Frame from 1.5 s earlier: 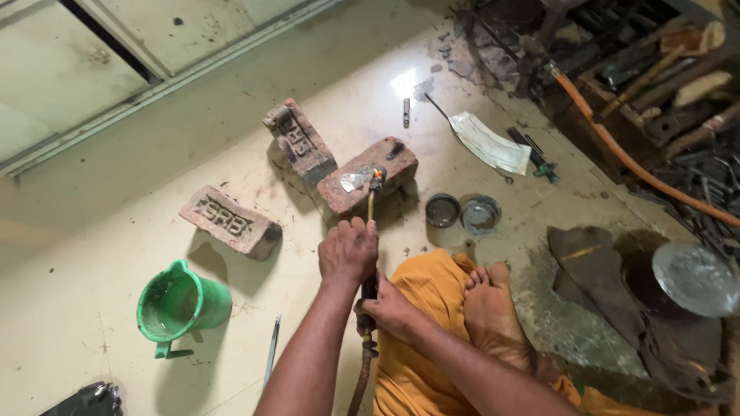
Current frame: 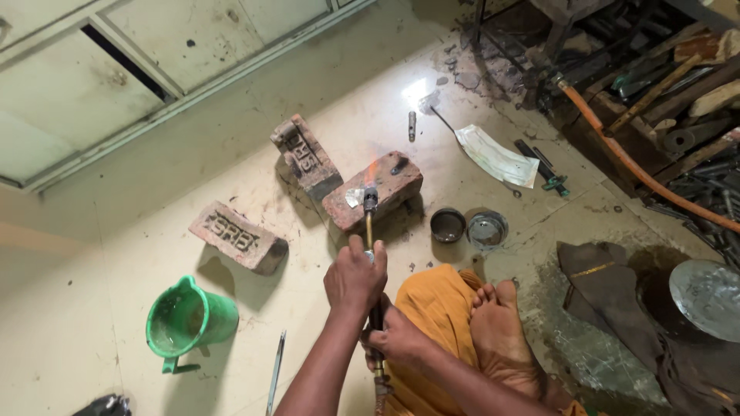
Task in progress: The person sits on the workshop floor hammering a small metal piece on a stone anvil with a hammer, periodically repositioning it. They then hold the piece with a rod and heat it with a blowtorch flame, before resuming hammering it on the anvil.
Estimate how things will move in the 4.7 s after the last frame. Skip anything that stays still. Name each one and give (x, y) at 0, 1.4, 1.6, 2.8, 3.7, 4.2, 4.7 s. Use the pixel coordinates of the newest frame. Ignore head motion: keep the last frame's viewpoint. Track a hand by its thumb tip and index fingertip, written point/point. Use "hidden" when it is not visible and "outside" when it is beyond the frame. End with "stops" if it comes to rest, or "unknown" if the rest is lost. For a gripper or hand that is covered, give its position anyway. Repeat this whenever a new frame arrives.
brass gas blowtorch: (372, 260) (346, 278) (345, 278) (316, 285) (316, 296) (330, 287) (326, 289)
left hand: (380, 244)/(363, 253) (348, 252)/(343, 270) (350, 254)/(344, 272) (322, 315)/(311, 294) (314, 329)/(287, 288) (310, 281)/(311, 266) (331, 313)/(300, 275)
right hand: (356, 333)/(358, 306) (334, 346)/(334, 322) (332, 348)/(334, 324) (334, 388)/(342, 359) (513, 208)/(523, 197) (497, 193)/(498, 183) (517, 172)/(511, 178)

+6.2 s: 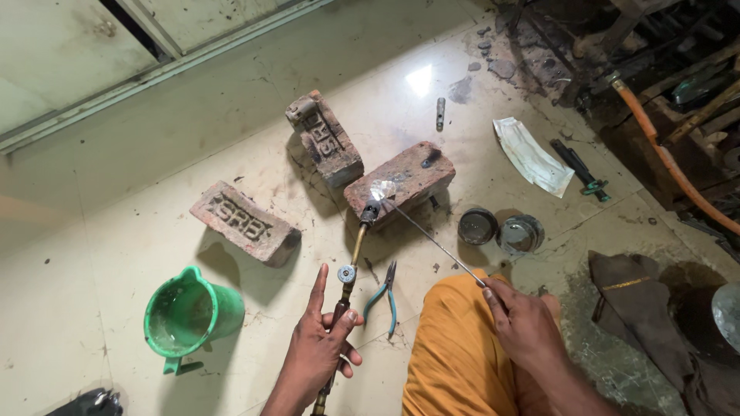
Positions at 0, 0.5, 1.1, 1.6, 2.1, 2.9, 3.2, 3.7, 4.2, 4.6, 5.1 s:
brass gas blowtorch: (349, 281) (349, 279) (337, 288) (336, 290) (338, 292) (340, 291) (343, 295) (342, 292) stops
thin metal rod with looped end: (439, 247) (455, 241) (439, 265) (435, 263) (434, 263) (447, 265) (435, 275) (441, 285) stops
left hand: (356, 311)/(317, 267) (355, 311)/(324, 265) (342, 320)/(310, 276) (343, 321)/(318, 273) (345, 327)/(308, 275) (351, 322)/(299, 269) (351, 326)/(298, 274) stops
right hand: (487, 294)/(487, 282) (500, 297)/(499, 283) (486, 321)/(484, 305) (482, 323)/(479, 307) (480, 326)/(480, 304) (484, 330)/(485, 313) (458, 344)/(458, 314) (468, 397)/(455, 341) (542, 312)/(530, 306) (539, 300)/(530, 304) (495, 335)/(490, 299)

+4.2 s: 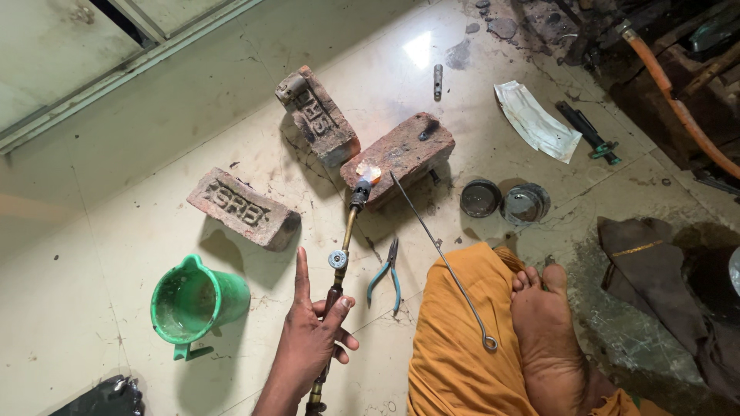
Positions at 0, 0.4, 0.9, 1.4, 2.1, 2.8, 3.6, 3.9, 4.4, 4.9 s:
right hand: (547, 279)/(534, 273) (543, 267)/(533, 271) (499, 304)/(492, 268) (503, 306)/(491, 279) stops

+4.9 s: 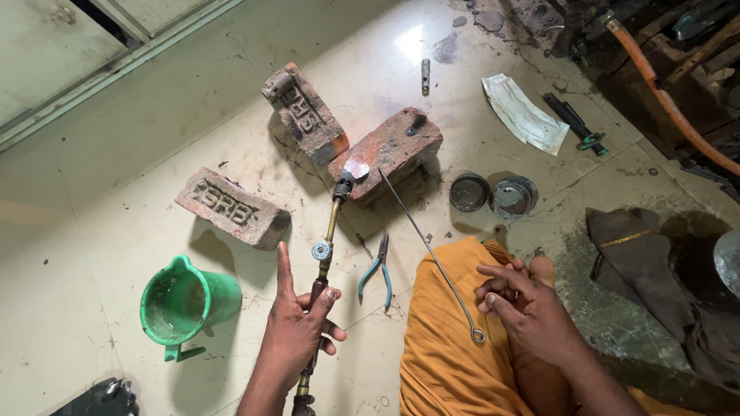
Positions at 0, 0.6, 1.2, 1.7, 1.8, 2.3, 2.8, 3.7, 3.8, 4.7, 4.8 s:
brass gas blowtorch: (326, 258) (327, 258) (331, 277) (329, 271) (329, 271) (328, 270) (328, 270) (343, 265) (345, 257) (301, 229) (293, 210)
left hand: (336, 288)/(269, 248) (336, 289)/(270, 247) (338, 309)/(273, 265) (338, 303)/(271, 262) (337, 303)/(271, 261) (336, 301)/(270, 260) (336, 302)/(270, 261) (351, 309)/(282, 254) (351, 305)/(287, 247) (316, 264)/(265, 218) (310, 236)/(253, 192)
right hand: (491, 297)/(479, 272) (490, 296)/(479, 270) (491, 298)/(480, 272) (493, 300)/(482, 274) (493, 300)/(482, 274) (493, 299)/(482, 273) (492, 299)/(481, 273) (342, 280)/(353, 264) (341, 272)/(357, 258) (360, 261)/(388, 242) (406, 253)/(428, 242)

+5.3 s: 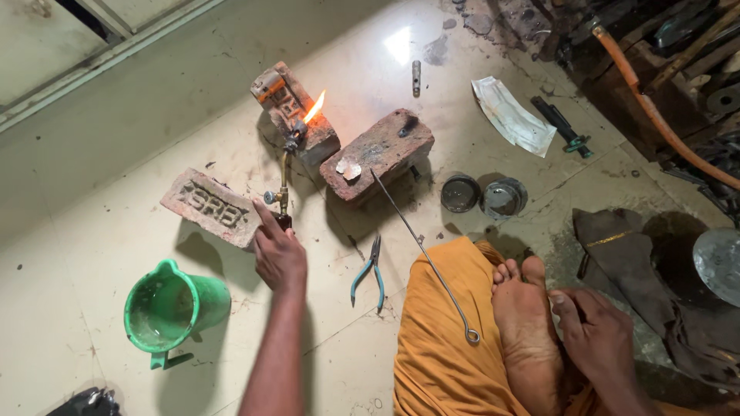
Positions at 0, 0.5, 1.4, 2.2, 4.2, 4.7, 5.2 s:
brass gas blowtorch: (283, 202) (456, 173) (456, 173) (456, 173) (456, 173) (456, 173) hidden
thin metal rod with looped end: (427, 254) (427, 254) (502, 155) (506, 160) stops
teal-handled pliers: (371, 269) (375, 269) (356, 230) (412, 210) (627, 265) (688, 297) outside
small flat silvery metal piece: (348, 170) (348, 170) (348, 170) hidden (630, 226) (706, 257) outside
left hand: (293, 228)/(248, 196) (378, 281)/(368, 274) (360, 227)/(364, 237) (385, 204)/(374, 204) (595, 276)/(583, 267) (640, 309)/(636, 284) (698, 294)/(686, 288)
right hand: (558, 296)/(559, 292) (474, 328)/(482, 312) (553, 204)/(550, 177) outside outside outside outside

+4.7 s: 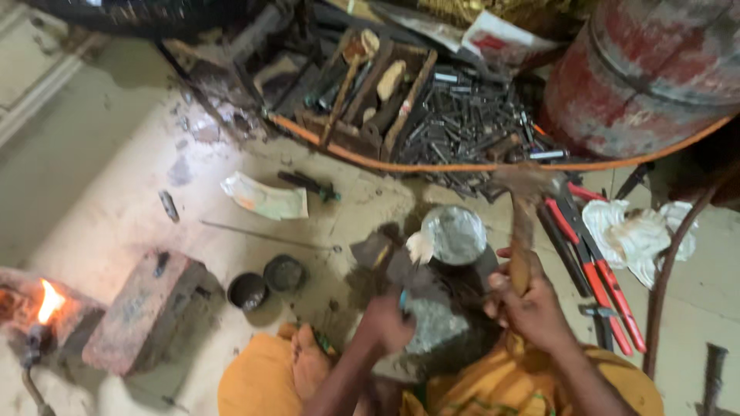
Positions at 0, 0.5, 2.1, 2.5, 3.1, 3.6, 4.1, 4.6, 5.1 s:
teal-handled pliers: (405, 297) (445, 248) (438, 246) (443, 246) (440, 245) (436, 241) (436, 240) (436, 238) (438, 245)
small flat silvery metal piece: (420, 247) (452, 226) (448, 226) (451, 227) (443, 232) (442, 230) (443, 228) (444, 226) (444, 233)
wooden-handled hammer: (523, 225) (594, 185) (509, 208) (694, 184) (477, 244) (482, 242) (492, 230) (493, 230) (477, 244)
left hand: (413, 309)/(407, 287) (445, 270)/(442, 266) (441, 268)/(439, 265) (442, 266)/(438, 266) (439, 267)/(437, 266) (434, 261)/(432, 259) (433, 267)/(430, 260) (435, 257)/(431, 255) (442, 273)/(437, 280)
right hand: (491, 266)/(495, 259) (545, 240)/(544, 223) (501, 242)/(500, 225) (564, 212)/(581, 193) (500, 257)/(503, 247) (506, 265)/(513, 261) (510, 260)/(513, 253) (509, 268)/(521, 253) (510, 283)/(506, 270)

